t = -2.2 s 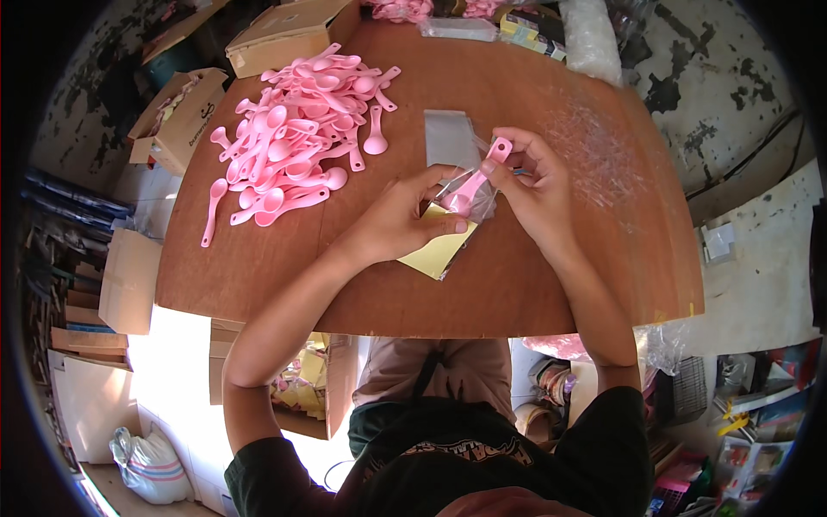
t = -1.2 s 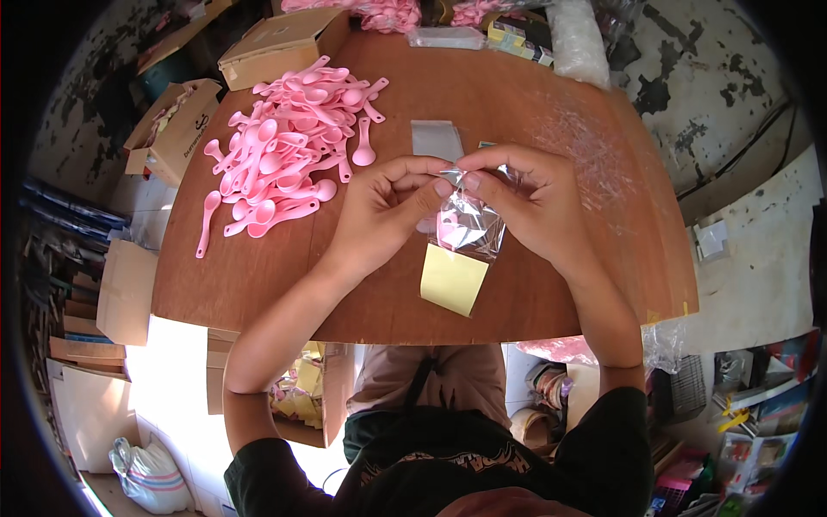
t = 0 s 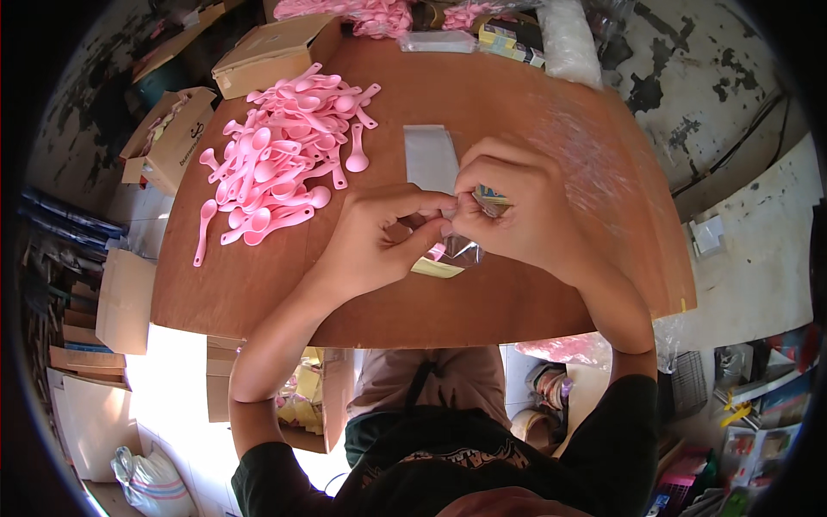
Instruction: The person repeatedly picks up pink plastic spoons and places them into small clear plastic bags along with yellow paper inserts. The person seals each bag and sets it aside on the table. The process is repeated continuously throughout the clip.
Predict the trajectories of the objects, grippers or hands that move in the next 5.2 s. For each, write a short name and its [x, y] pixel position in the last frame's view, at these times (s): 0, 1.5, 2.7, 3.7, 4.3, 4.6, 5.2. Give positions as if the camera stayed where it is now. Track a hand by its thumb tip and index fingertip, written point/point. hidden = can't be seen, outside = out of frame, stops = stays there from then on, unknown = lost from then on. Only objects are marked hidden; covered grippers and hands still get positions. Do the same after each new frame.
clear plastic bag with yellow insert: [446, 248] [463, 214] [455, 242] [297, 361] hidden hidden hidden
pink plastic spoon: [437, 251] [459, 212] [443, 215] hidden hidden hidden hidden
left hand: [439, 223]/[452, 204] [453, 238]/[445, 162] [422, 201]/[440, 198] [315, 379]/[320, 367] [296, 390]/[288, 392] [316, 396]/[311, 398] [325, 380]/[319, 379]
right hand: [473, 199]/[475, 198] [494, 201]/[486, 193] [493, 207]/[479, 202] [475, 229]/[471, 211] [451, 223]/[445, 201] [451, 263]/[444, 226] [433, 393]/[399, 352]

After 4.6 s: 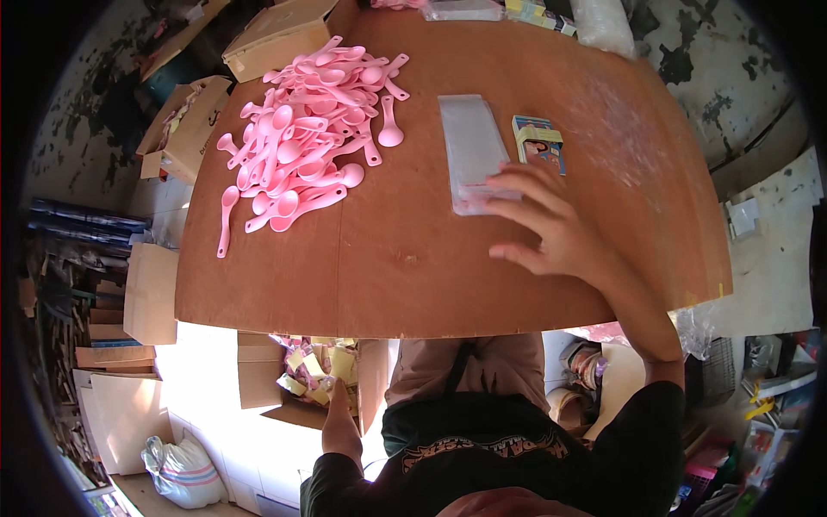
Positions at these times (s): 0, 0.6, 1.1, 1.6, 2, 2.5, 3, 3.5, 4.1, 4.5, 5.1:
clear plastic bag: hidden hidden hidden hidden hidden [471, 150] [470, 152] [472, 157] [457, 157] [449, 180] [465, 189]
yellow paper insert: hidden hidden hidden hidden hidden hidden [538, 136] [538, 136] [535, 148] [556, 140] [508, 148]
left hand: [349, 377]/[344, 378] [357, 360]/[352, 360] [358, 342]/[351, 339] [368, 350]/[368, 338] [455, 330]/[474, 312] [439, 179]/[449, 158] [439, 180]/[449, 159] [456, 168]/[463, 144] [455, 153]/[458, 146] [454, 158]/[457, 158] [476, 181]/[477, 176]
right hand: [500, 245]/[493, 204] [479, 384]/[444, 342] [475, 371]/[446, 341] [495, 195]/[490, 175] [484, 178]/[485, 176] [489, 187]/[493, 178] [485, 178]/[490, 171] [493, 173]/[492, 173] [552, 176]/[549, 158] [585, 132]/[580, 133] [549, 141]/[542, 140]

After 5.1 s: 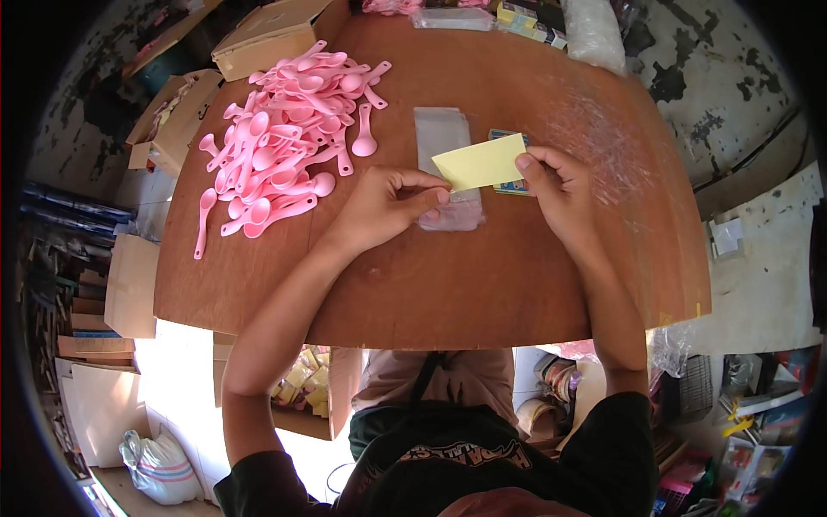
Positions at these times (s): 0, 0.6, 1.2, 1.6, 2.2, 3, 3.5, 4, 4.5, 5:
clear plastic bag: [434, 203] [437, 201] [447, 211] [452, 209] [454, 209] [428, 256] [421, 239] [415, 239] [419, 268] [423, 265]
yellow paper insert: [481, 163] [491, 157] [468, 194] [463, 192] [446, 216] [420, 272] [415, 256] [413, 252] [411, 279] [416, 273]
pink plastic spoon: [366, 90] [366, 90] [366, 90] [366, 90] [366, 90] [366, 92] [368, 87] [448, 101] [483, 235] [500, 204]
left hand: [445, 196]/[448, 190] [439, 194]/[443, 189] [446, 205]/[446, 201] [452, 213]/[459, 199] [484, 181]/[488, 161] [456, 253]/[466, 221] [450, 226]/[457, 194] [445, 222]/[446, 192] [455, 253]/[462, 224] [452, 231]/[454, 227]
right hand: [522, 158]/[515, 156] [530, 152]/[521, 147] [498, 179]/[495, 178] [496, 175]/[494, 171] [497, 189]/[485, 178] [379, 104]/[386, 101] [376, 102]/[387, 93] [458, 78]/[460, 89] [513, 178]/[493, 188] [545, 164]/[519, 173]

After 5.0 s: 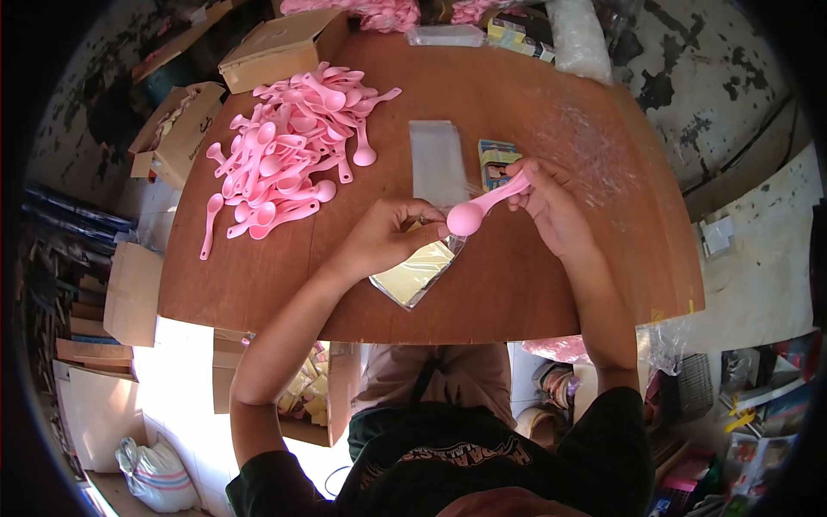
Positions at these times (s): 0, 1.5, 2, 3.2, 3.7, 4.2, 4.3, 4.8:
clear plastic bag: [419, 264] [429, 270] [426, 264] [423, 287] [437, 224] [432, 229] [431, 235] [453, 164]
yellow paper insert: [412, 271] [416, 284] [416, 278] [406, 303] [420, 258] [419, 254] [422, 253] [432, 247]
pink plastic spoon: [487, 202] [470, 224] [465, 220] [461, 266] [451, 223] [448, 211] [448, 215] [453, 165]
left hand: [445, 231]/[447, 228] [456, 226]/[460, 225] [445, 215]/[456, 213] [441, 249]/[467, 228] [416, 196]/[423, 163] [410, 192]/[425, 194] [410, 194]/[424, 187] [439, 215]/[412, 154]
right hand: [528, 166]/[505, 175] [499, 187]/[482, 189] [488, 193]/[491, 176] [480, 227]/[482, 224] [619, 142]/[608, 140] [486, 178]/[479, 160] [451, 190]/[443, 175] [456, 134]/[453, 132]

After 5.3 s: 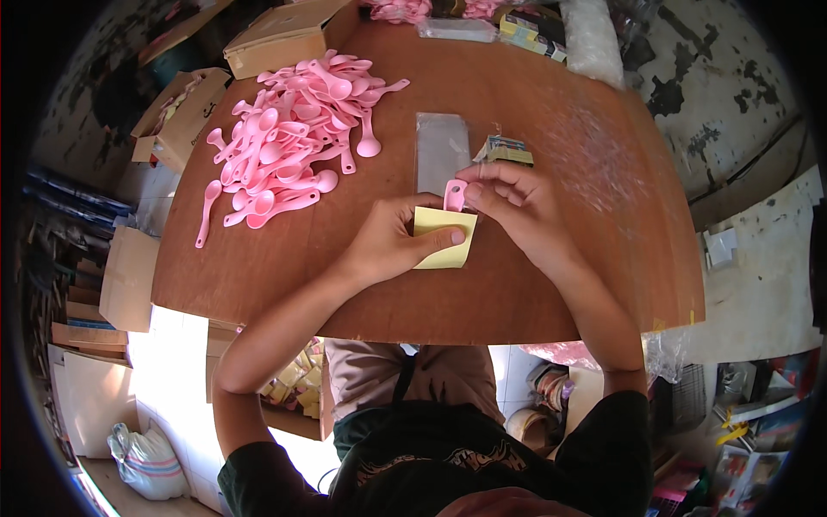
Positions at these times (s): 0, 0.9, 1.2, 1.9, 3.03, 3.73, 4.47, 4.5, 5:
clear plastic bag: [448, 224] [450, 237] [449, 240] [429, 300] hidden hidden hidden hidden hidden
yellow paper insert: [443, 239] [446, 248] [445, 250] [423, 314] hidden hidden hidden hidden hidden
pink plastic spoon: [454, 200] [454, 208] [453, 209] [439, 287] hidden hidden hidden hidden hidden
clear plastic bag: hidden hidden hidden [449, 171] [442, 175] [435, 183] [409, 188] [411, 188] [426, 205]
yellow paper insert: hidden hidden hidden hidden [510, 162] [508, 165] [513, 164] [519, 160] [473, 184]
left hand: [458, 232]/[457, 218] [421, 197]/[434, 191] [413, 199]/[432, 195] [406, 309]/[421, 279] [402, 228]/[418, 215] [421, 199]/[428, 189] [413, 182]/[416, 160] [414, 182]/[417, 160] [433, 207]/[442, 178]
right hand: [470, 189]/[457, 175] [482, 203]/[471, 198] [483, 204]/[470, 199] [491, 196]/[492, 172] [465, 194]/[467, 193] [502, 184]/[501, 171] [538, 168]/[538, 165] [545, 165]/[545, 161] [510, 177]/[507, 169]

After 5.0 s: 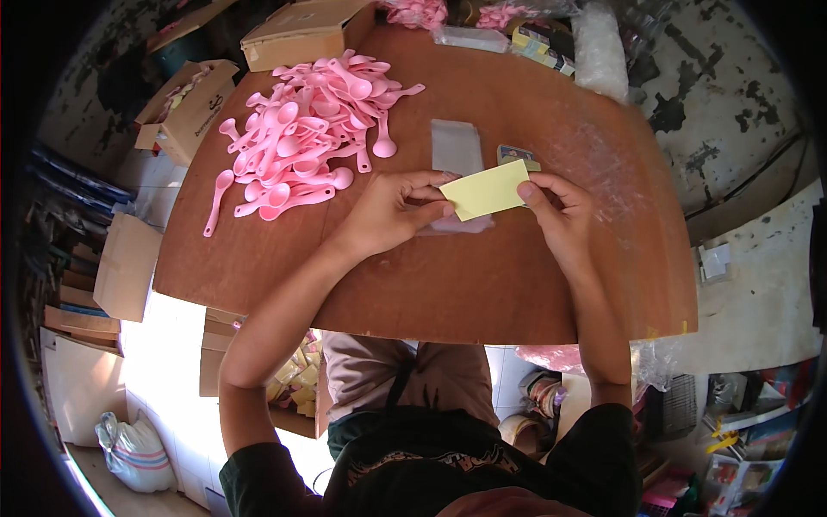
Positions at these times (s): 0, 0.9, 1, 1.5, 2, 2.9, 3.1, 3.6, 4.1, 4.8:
clear plastic bag: [441, 207] [443, 230] [443, 233] [435, 265] [401, 271] [432, 268] [446, 273] [447, 279] [449, 275] [443, 301]
yellow paper insert: [486, 190] [437, 235] [437, 240] [434, 274] [399, 289] [427, 282] [440, 286] [441, 300] [444, 300] [424, 338]
pink plastic spoon: [384, 137] [384, 137] [384, 137] [384, 137] [386, 129] [481, 176] [493, 189] [473, 222] [467, 231] [461, 272]
left hand: [449, 209]/[458, 182] [462, 216]/[469, 195] [474, 210]/[483, 193] [448, 253]/[446, 210] [404, 266]/[392, 225] [438, 261]/[424, 212] [458, 266]/[444, 212] [464, 267]/[451, 213] [469, 266]/[450, 210] [451, 288]/[456, 240]
right hand: [524, 185]/[521, 177] [480, 227]/[475, 216] [480, 232]/[473, 216] [479, 208]/[462, 205] [385, 153]/[392, 147] [487, 167]/[506, 119] [496, 189]/[522, 138] [478, 216]/[495, 174] [479, 221]/[488, 193] [487, 231]/[485, 227]

